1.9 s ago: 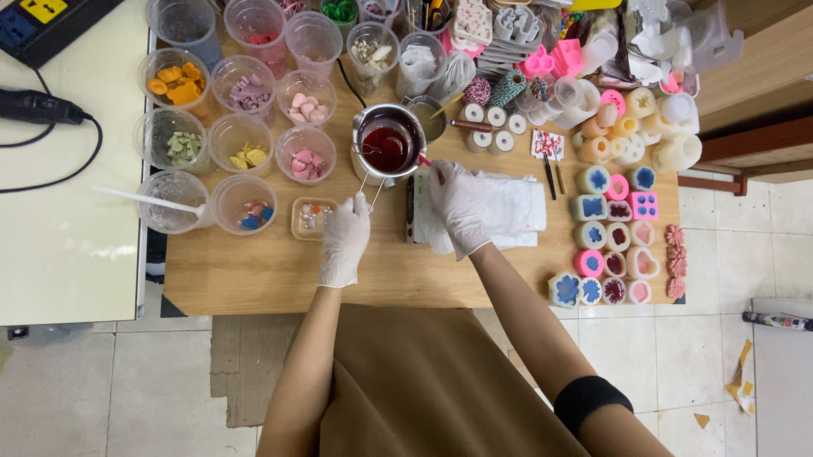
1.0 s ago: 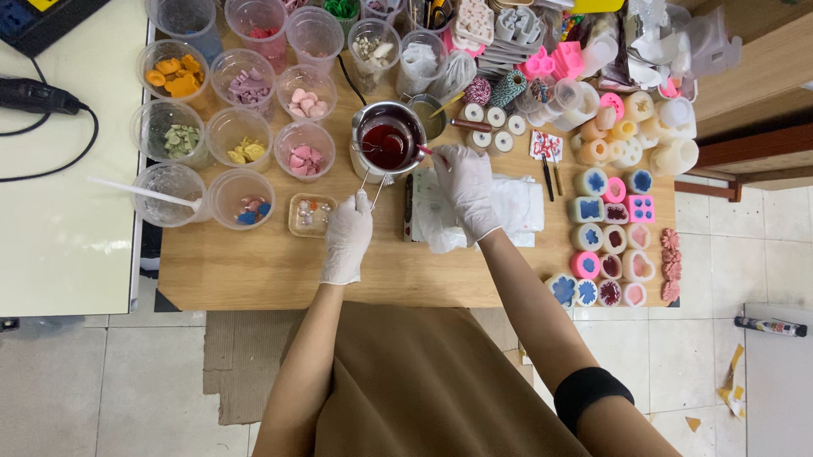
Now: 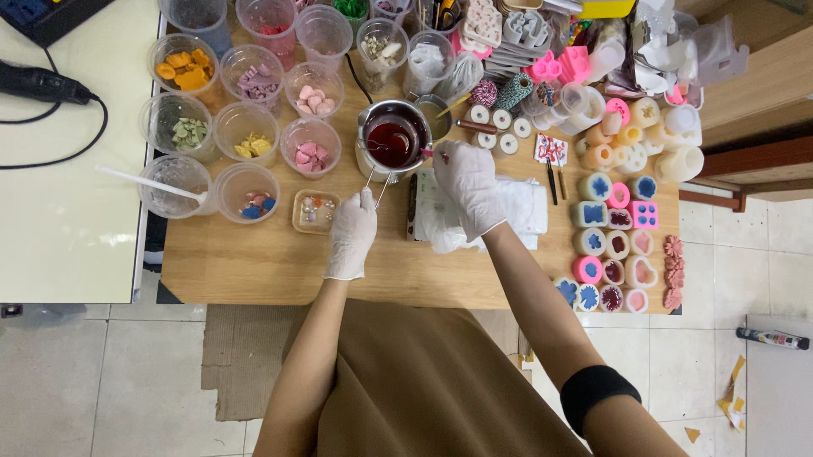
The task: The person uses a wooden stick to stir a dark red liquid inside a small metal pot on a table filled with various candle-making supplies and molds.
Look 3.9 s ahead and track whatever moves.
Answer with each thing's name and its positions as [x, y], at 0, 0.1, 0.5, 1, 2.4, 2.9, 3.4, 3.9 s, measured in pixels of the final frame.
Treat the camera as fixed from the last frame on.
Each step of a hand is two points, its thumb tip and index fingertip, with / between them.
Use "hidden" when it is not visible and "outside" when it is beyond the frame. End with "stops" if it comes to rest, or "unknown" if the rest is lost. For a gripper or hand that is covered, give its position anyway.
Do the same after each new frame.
pink-tipped stirring stick: [433, 154] [426, 153] [425, 141] [420, 135] [416, 138] [429, 148] [420, 109] [428, 119]
right hand: [436, 154]/[437, 154] [428, 149]/[435, 151] [427, 136]/[438, 138] [423, 136]/[426, 137] [424, 145]/[419, 136] [445, 154]/[439, 146] [427, 108]/[430, 94] [437, 119]/[438, 112]

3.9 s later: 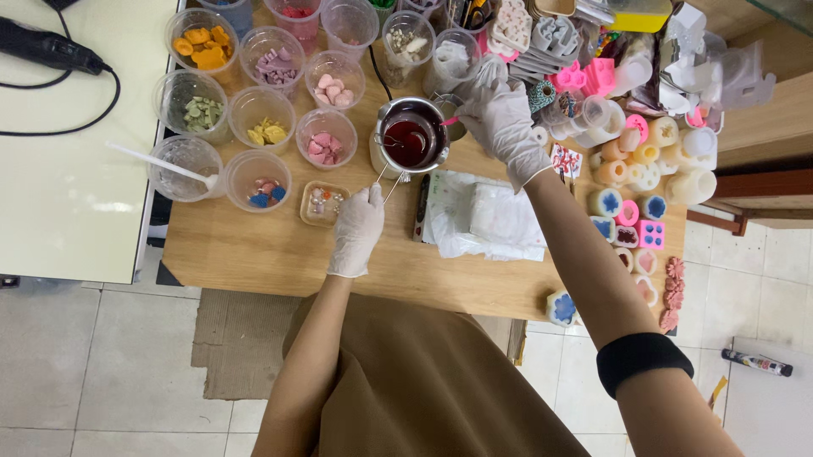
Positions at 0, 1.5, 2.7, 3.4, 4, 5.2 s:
pink-tipped stirring stick: [452, 121] [445, 128] [452, 143] [459, 154] [452, 166] [458, 135]
right hand: [462, 122]/[463, 114] [454, 121]/[465, 116] [455, 139]/[462, 137] [465, 156]/[467, 155] [455, 171]/[461, 170] [461, 134]/[468, 137]

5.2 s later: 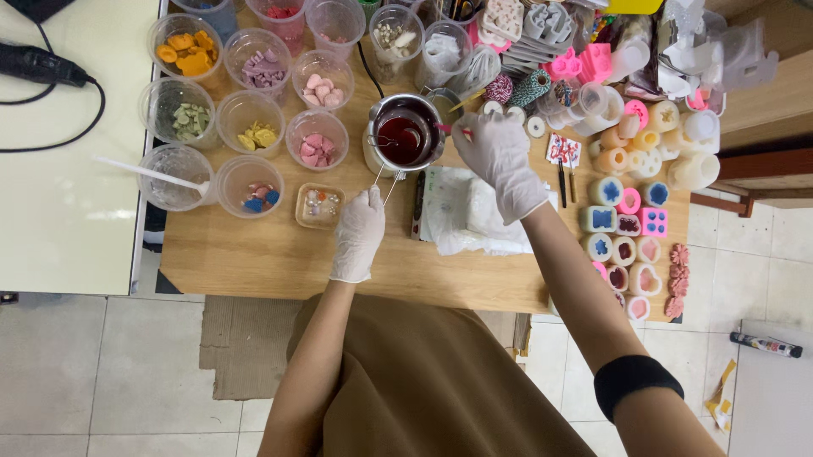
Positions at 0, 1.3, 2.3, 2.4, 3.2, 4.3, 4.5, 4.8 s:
pink-tipped stirring stick: [451, 129] [424, 144] [441, 123] [438, 125] [441, 121] [424, 123] [422, 124] [437, 152]
right hand: [454, 128]/[461, 131] [431, 144]/[432, 135] [446, 131]/[452, 123] [448, 128]/[451, 123] [442, 125]/[455, 118] [435, 138]/[441, 132] [429, 121]/[435, 119] [448, 158]/[435, 142]

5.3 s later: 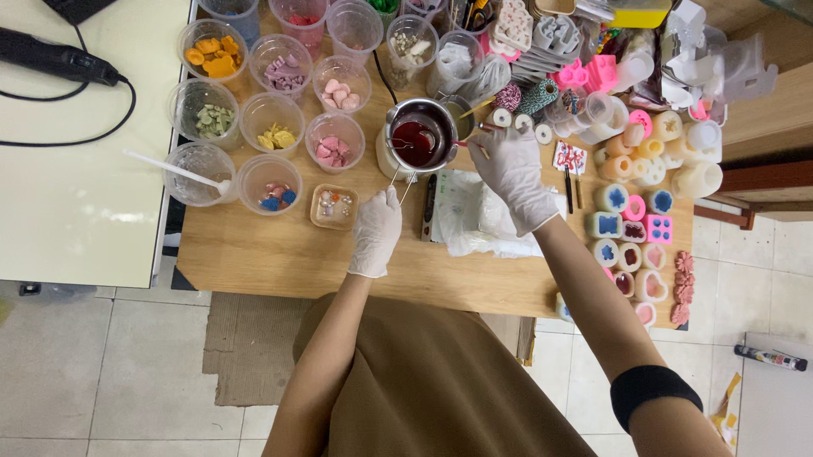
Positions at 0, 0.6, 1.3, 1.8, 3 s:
pink-tipped stirring stick: [467, 145] [456, 158] [503, 166] [595, 231] [545, 199]
small metal pot with wire handle: [420, 135] [421, 137] [422, 144] [421, 150] [406, 156]
left hand: [392, 187]/[390, 200] [392, 189]/[390, 204] [395, 195]/[395, 212] [399, 214]/[377, 215] [433, 297]/[401, 278]
right hand: [471, 146]/[476, 143] [464, 162]/[462, 155] [511, 171]/[512, 176] [595, 241]/[591, 237] [564, 186]/[560, 188]

